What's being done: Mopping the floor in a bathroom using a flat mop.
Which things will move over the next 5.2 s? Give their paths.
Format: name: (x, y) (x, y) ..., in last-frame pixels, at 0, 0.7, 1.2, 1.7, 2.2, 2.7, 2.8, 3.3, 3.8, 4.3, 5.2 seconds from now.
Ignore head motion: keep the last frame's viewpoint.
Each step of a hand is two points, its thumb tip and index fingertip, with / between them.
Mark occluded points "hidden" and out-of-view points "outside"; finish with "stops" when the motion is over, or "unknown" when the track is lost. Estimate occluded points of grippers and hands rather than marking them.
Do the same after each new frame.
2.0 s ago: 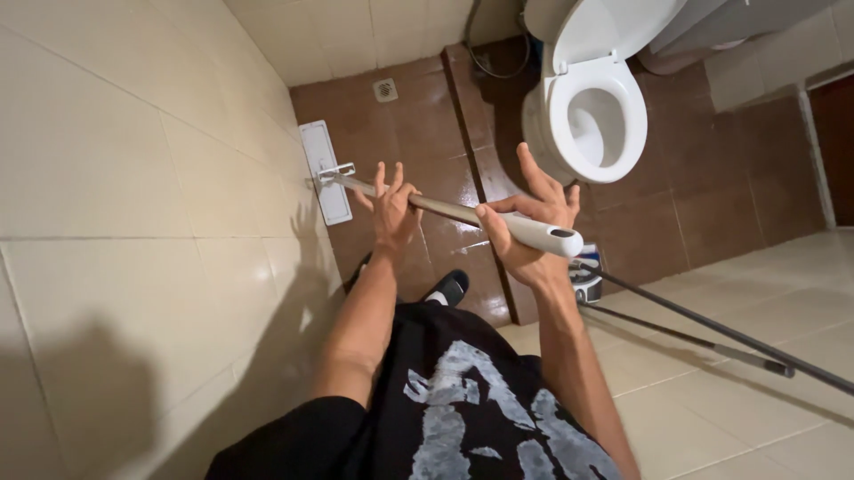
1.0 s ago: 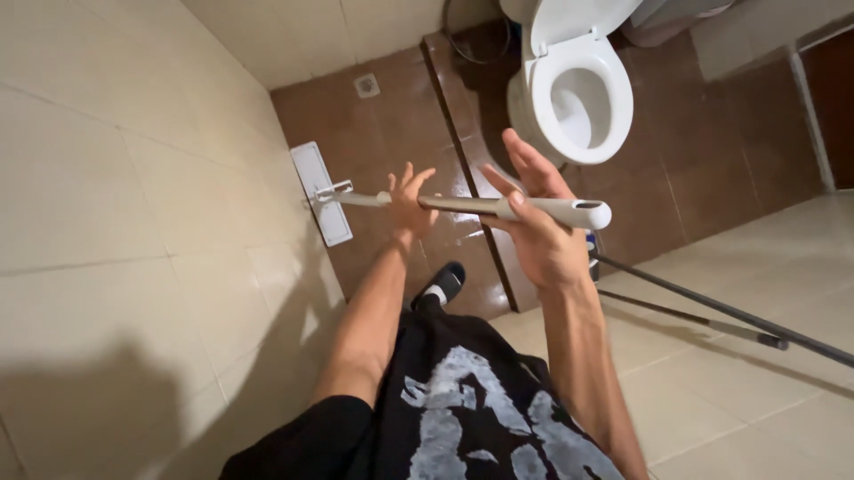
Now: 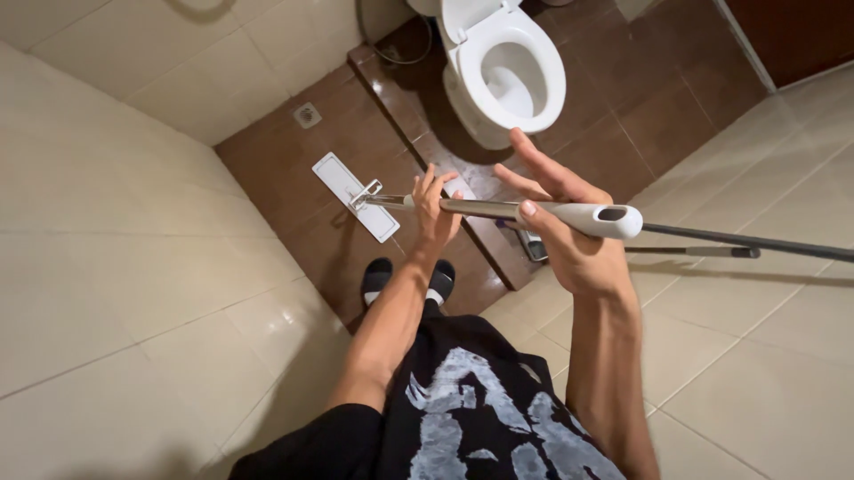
white flat mop with metal handle: (462, 207) (502, 205) (505, 203) (492, 197) (461, 180) (455, 167) (450, 166) (434, 157) (434, 181) (454, 208) (506, 296)
left hand: (463, 190)/(455, 176) (493, 185)/(498, 175) (492, 181)/(504, 185) (475, 178)/(485, 179) (452, 174)/(446, 171) (434, 166)/(434, 157) (437, 160)/(432, 155) (411, 171)/(423, 146) (417, 192)/(435, 163) (438, 212)/(452, 186) (499, 270)/(498, 248)
right hand: (523, 209)/(524, 147) (551, 228)/(556, 172) (552, 230)/(558, 175) (543, 240)/(547, 204) (506, 246)/(502, 223) (495, 228)/(493, 207) (488, 225)/(484, 205) (466, 196)/(480, 169) (485, 229)/(504, 207) (508, 270)/(529, 244) (583, 392)/(628, 368)

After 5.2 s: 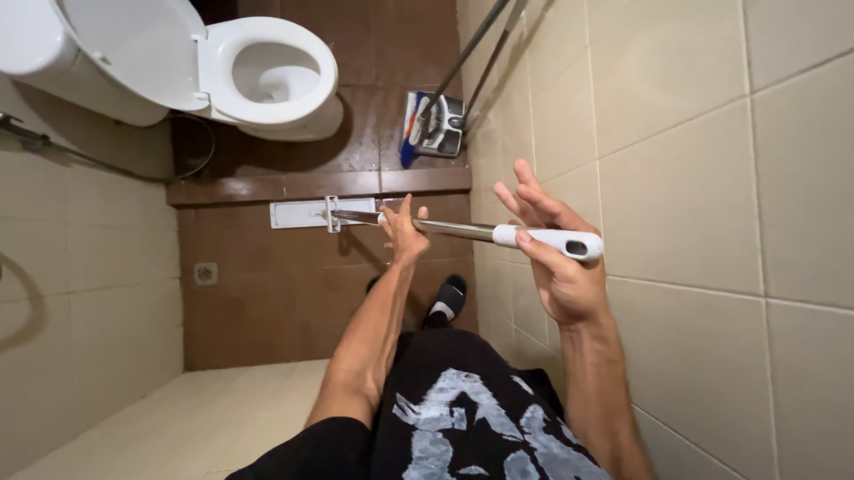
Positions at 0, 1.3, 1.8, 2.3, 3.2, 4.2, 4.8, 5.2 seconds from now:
white flat mop with metal handle: (435, 227) (557, 238) (561, 239) (535, 231) (421, 229) (316, 273) (326, 275) (352, 271)
left hand: (426, 208)/(409, 195) (529, 217)/(513, 198) (525, 235)/(523, 217) (507, 234)/(500, 224) (409, 245)/(403, 229) (317, 288)/(303, 267) (328, 262)/(308, 257) (350, 255)/(334, 253)
right hand: (518, 241)/(520, 191) (682, 258)/(725, 183) (697, 248)/(719, 191) (680, 212)/(682, 174) (513, 190)/(500, 169) (362, 280)/(358, 266) (376, 270)/(367, 251) (398, 268)/(390, 237)

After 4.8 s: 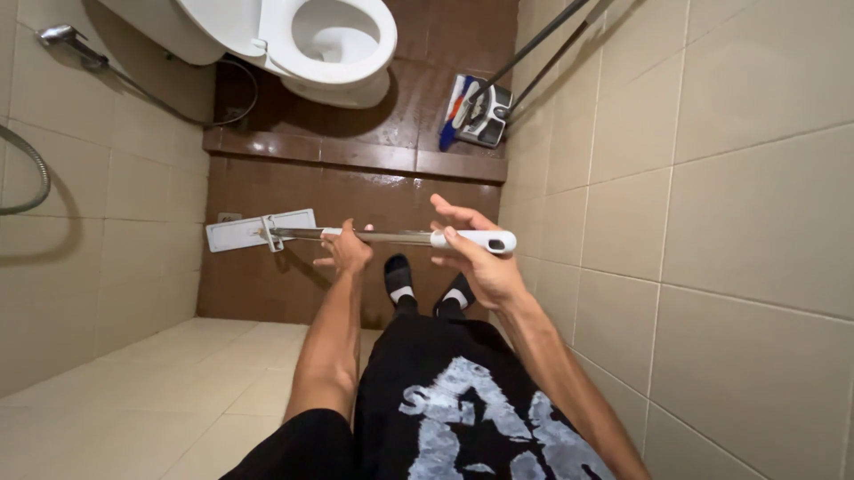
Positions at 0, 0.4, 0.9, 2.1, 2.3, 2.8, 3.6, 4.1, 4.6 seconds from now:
white flat mop with metal handle: (376, 236) (408, 234) (462, 238) (575, 252) (592, 256) (608, 259) (582, 245) (545, 232) (526, 222)
left hand: (370, 225)/(350, 218) (396, 221)/(379, 217) (440, 225)/(423, 208) (530, 232)/(533, 211) (548, 231)/(550, 212) (561, 241)/(566, 215) (533, 243)/(537, 223) (498, 227)/(503, 213) (485, 219)/(484, 202)
right hand: (448, 233)/(440, 213) (482, 232)/(477, 200) (555, 244)/(566, 191) (696, 283)/(719, 229) (718, 293)/(738, 242) (738, 297)/(759, 251) (709, 287)/(720, 248) (652, 265)/(647, 230) (628, 253)/(624, 212)

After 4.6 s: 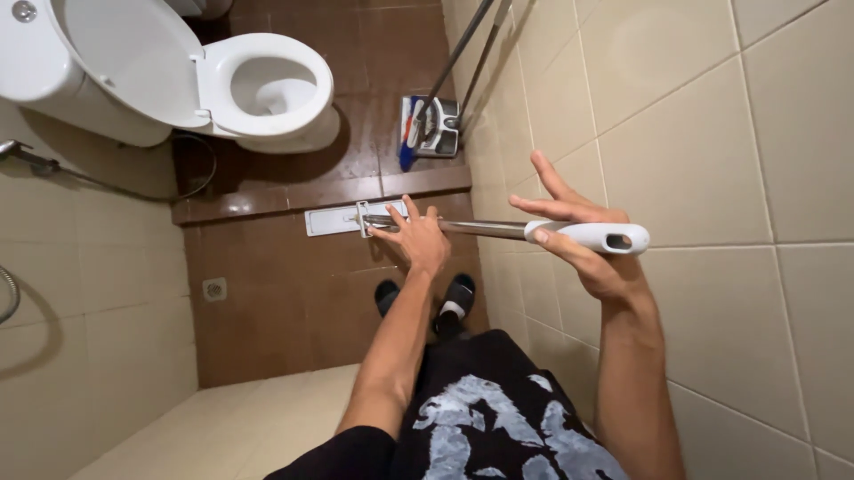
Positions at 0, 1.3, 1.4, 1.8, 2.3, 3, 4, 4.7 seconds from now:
white flat mop with metal handle: (463, 227) (351, 225) (343, 226) (311, 230) (300, 241) (281, 254) (286, 296) (274, 330)
left hand: (437, 231)/(433, 216) (339, 237)/(333, 220) (333, 243)/(325, 222) (313, 250)/(303, 226) (305, 258)/(298, 233) (288, 266)/(285, 244) (300, 307)/(295, 292) (294, 331)/(268, 321)
right hand: (536, 237)/(523, 201) (400, 231)/(389, 218) (391, 234)/(379, 223) (354, 241)/(346, 228) (337, 259)/(332, 251) (297, 264)/(303, 259) (274, 263)/(282, 265) (264, 305)/(273, 303)

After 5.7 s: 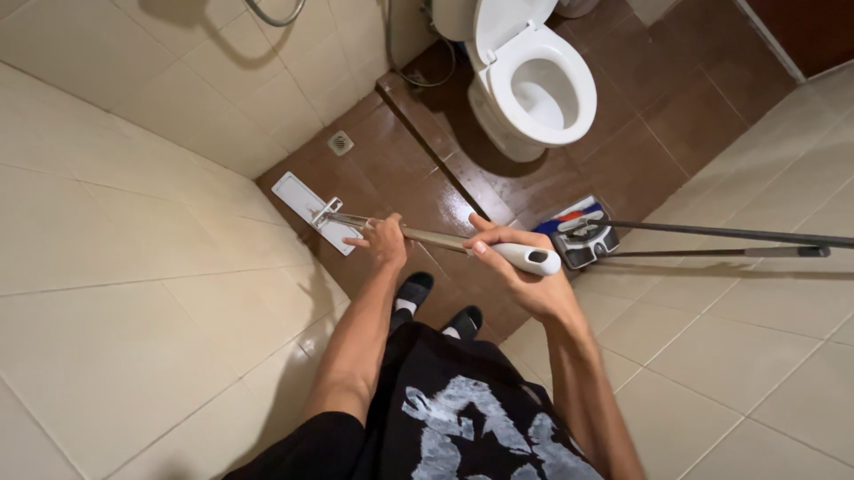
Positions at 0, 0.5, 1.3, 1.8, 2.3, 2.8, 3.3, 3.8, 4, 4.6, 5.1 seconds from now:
white flat mop with metal handle: (415, 233) (460, 235) (541, 257) (570, 269) (564, 266) (537, 262) (493, 256) (465, 250) (451, 249) (417, 242) (384, 242)
left hand: (402, 237)/(399, 223) (433, 220)/(435, 209) (498, 232)/(506, 221) (534, 248)/(539, 235) (528, 239)/(528, 239) (501, 247)/(504, 250) (463, 241)/(466, 244) (444, 248)/(445, 244) (429, 244)/(433, 243) (401, 240)/(404, 229) (368, 237)/(372, 231)
right hand: (474, 250)/(466, 249) (534, 259)/(529, 228) (640, 304)/(642, 271) (661, 339)/(666, 307) (655, 316)/(657, 297) (649, 286)/(640, 273) (591, 258)/(581, 258) (553, 251)/(545, 249) (538, 244)/(529, 243) (485, 245)/(479, 241) (432, 271)/(431, 257)

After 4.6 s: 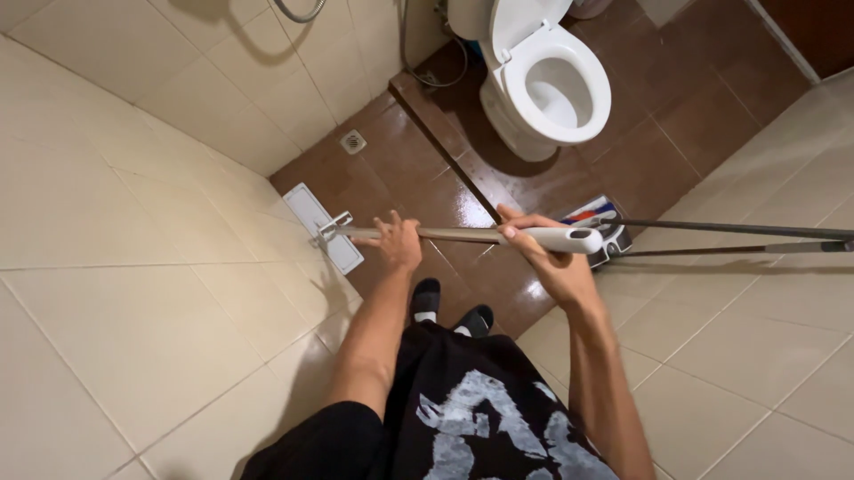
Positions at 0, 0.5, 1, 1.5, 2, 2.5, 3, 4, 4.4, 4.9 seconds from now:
white flat mop with metal handle: (435, 233) (402, 233) (402, 244) (429, 223) (467, 194) (481, 176) (494, 164) (493, 189) (493, 202) (489, 223)
left hand: (416, 234)/(419, 223) (383, 231)/(387, 225) (382, 235)/(383, 228) (411, 234)/(408, 215) (440, 189)/(444, 187) (453, 173)/(460, 174) (478, 165)/(480, 163) (482, 184)/(478, 179) (465, 188)/(468, 189) (457, 209)/(461, 210)
right hand: (509, 231)/(502, 228) (456, 257)/(454, 244) (462, 271)/(453, 268) (502, 248)/(490, 245) (542, 212)/(530, 206) (548, 190)/(539, 183) (550, 189)/(543, 182) (544, 229)/(544, 212) (558, 232)/(557, 211) (567, 245)/(562, 224)

